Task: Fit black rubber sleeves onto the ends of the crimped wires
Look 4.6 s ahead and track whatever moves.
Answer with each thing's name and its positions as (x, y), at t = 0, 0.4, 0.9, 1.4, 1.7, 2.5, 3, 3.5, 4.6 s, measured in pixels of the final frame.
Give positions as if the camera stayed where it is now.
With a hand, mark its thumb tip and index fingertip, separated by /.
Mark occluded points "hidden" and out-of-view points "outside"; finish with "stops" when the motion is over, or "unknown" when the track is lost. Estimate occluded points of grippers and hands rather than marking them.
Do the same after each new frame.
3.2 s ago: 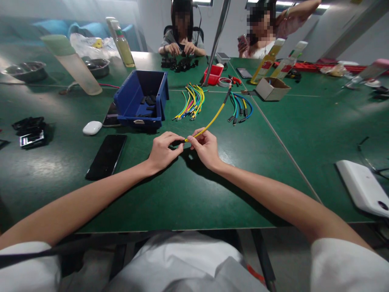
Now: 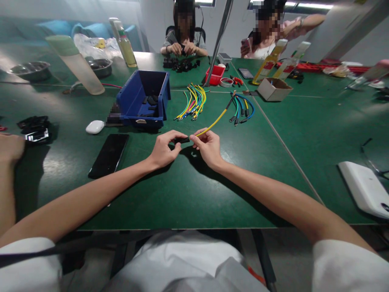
left hand: (180, 144)/(188, 139) (182, 143)/(188, 139) (183, 144)/(187, 140) (183, 144)/(188, 141) (183, 144)/(188, 140) (184, 144)/(188, 139) (184, 141)/(185, 135) (182, 135)/(180, 138) (182, 134)/(180, 137)
right hand: (189, 135)/(195, 137) (189, 136)/(194, 137) (188, 137)/(192, 139) (187, 138)/(191, 139) (187, 138)/(191, 140) (188, 137)/(191, 139) (191, 135)/(196, 136) (192, 134)/(199, 134) (194, 133)/(203, 132)

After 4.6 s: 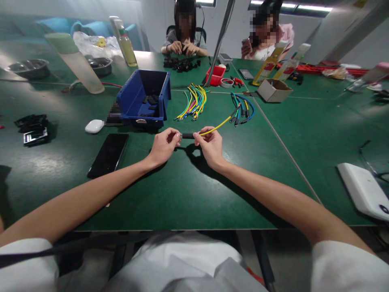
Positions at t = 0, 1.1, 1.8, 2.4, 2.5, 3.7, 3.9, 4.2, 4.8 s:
short yellow-green crimped wire: (216, 128) (210, 128) (210, 124) (201, 126) (198, 126) (216, 112) (219, 109) (223, 108) (253, 97)
black rubber sleeve: (188, 135) (189, 141) (190, 141) (184, 143) (183, 145) (206, 130) (207, 130) (214, 126) (239, 118)
left hand: (182, 134)/(181, 137) (186, 146)/(186, 147) (190, 146)/(186, 148) (183, 147)/(180, 150) (183, 148)/(180, 152) (184, 148)/(184, 147) stops
right hand: (194, 134)/(203, 132) (191, 132)/(197, 134) (191, 132)/(192, 133) (185, 135)/(186, 135) (183, 139)/(185, 133) (204, 126)/(210, 113) (207, 124)/(216, 110) (215, 120)/(224, 106) (243, 114)/(253, 100)

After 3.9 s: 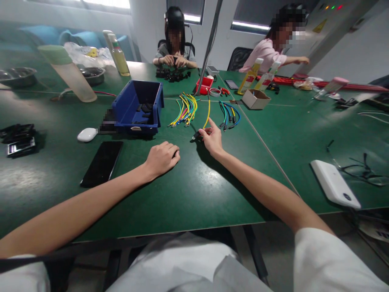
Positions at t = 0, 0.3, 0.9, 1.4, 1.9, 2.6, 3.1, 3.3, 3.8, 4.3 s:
short yellow-green crimped wire: (208, 116) (213, 115) (238, 106) (249, 110) (247, 112) (243, 115) (242, 116) stops
black rubber sleeve: (199, 135) (205, 131) (227, 124) (241, 125) (240, 126) (239, 126) (238, 126) stops
right hand: (199, 129)/(206, 117) (206, 126)/(213, 114) (230, 120)/(238, 108) (243, 121)/(249, 114) (243, 123)/(246, 118) (242, 124)/(242, 123) (241, 124)/(240, 123) (240, 124)/(240, 123) stops

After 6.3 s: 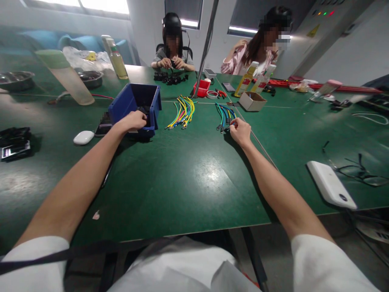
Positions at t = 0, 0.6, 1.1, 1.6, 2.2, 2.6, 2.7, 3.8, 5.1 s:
long yellow-green crimped wire: hidden hidden hidden hidden hidden hidden hidden (193, 107) (189, 119)
left hand: (143, 126)/(147, 126) (146, 119)/(148, 120) (145, 122)/(152, 121) (151, 118)/(153, 118) (148, 118)/(146, 119) (149, 120)/(151, 116) (149, 122)/(151, 117) (144, 123)/(150, 121) (145, 123)/(150, 121)
right hand: (233, 127)/(231, 125) (227, 130)/(227, 126) (223, 131)/(221, 128) (215, 132)/(212, 129) (199, 125)/(196, 123) (192, 114)/(194, 114) (192, 112)/(194, 112) (193, 106)/(194, 113) (189, 113)/(190, 114)

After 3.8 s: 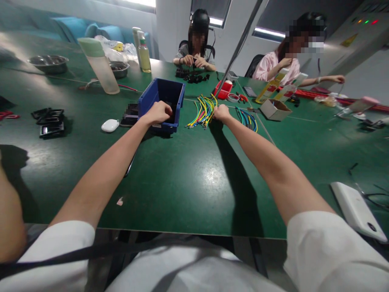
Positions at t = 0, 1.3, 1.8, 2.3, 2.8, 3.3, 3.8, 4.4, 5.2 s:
long yellow-green crimped wire: (214, 109) (211, 120) (222, 118) (221, 128) (226, 132) (229, 128) stops
black rubber sleeve: hidden hidden hidden hidden hidden hidden (171, 110) (173, 107) (196, 140)
left hand: (167, 118)/(173, 117) (168, 118)/(172, 118) (168, 118)/(173, 117) (168, 118)/(172, 117) (168, 118)/(172, 117) (169, 119)/(171, 117) (172, 111)/(172, 108) (174, 110)/(171, 105) (198, 145)/(197, 141)
right hand: (215, 107)/(213, 114) (211, 114)/(212, 115) (220, 112)/(220, 118) (218, 124)/(218, 127) (224, 132)/(217, 139) (211, 137)/(215, 136) stops

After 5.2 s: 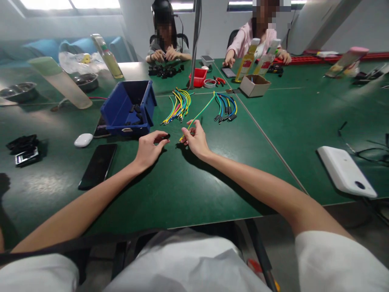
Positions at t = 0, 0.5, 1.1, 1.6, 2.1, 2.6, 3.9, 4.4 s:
long yellow-green crimped wire: (199, 114) (198, 114) (200, 116) (207, 121) stops
black rubber sleeve: (167, 136) (166, 141) (168, 145) (166, 145) stops
left hand: (169, 140)/(168, 137) (169, 144)/(169, 141) (169, 147)/(171, 147) stops
right hand: (182, 128)/(187, 126) (180, 128)/(186, 124) (179, 132)/(188, 129) (178, 133)/(188, 133) stops

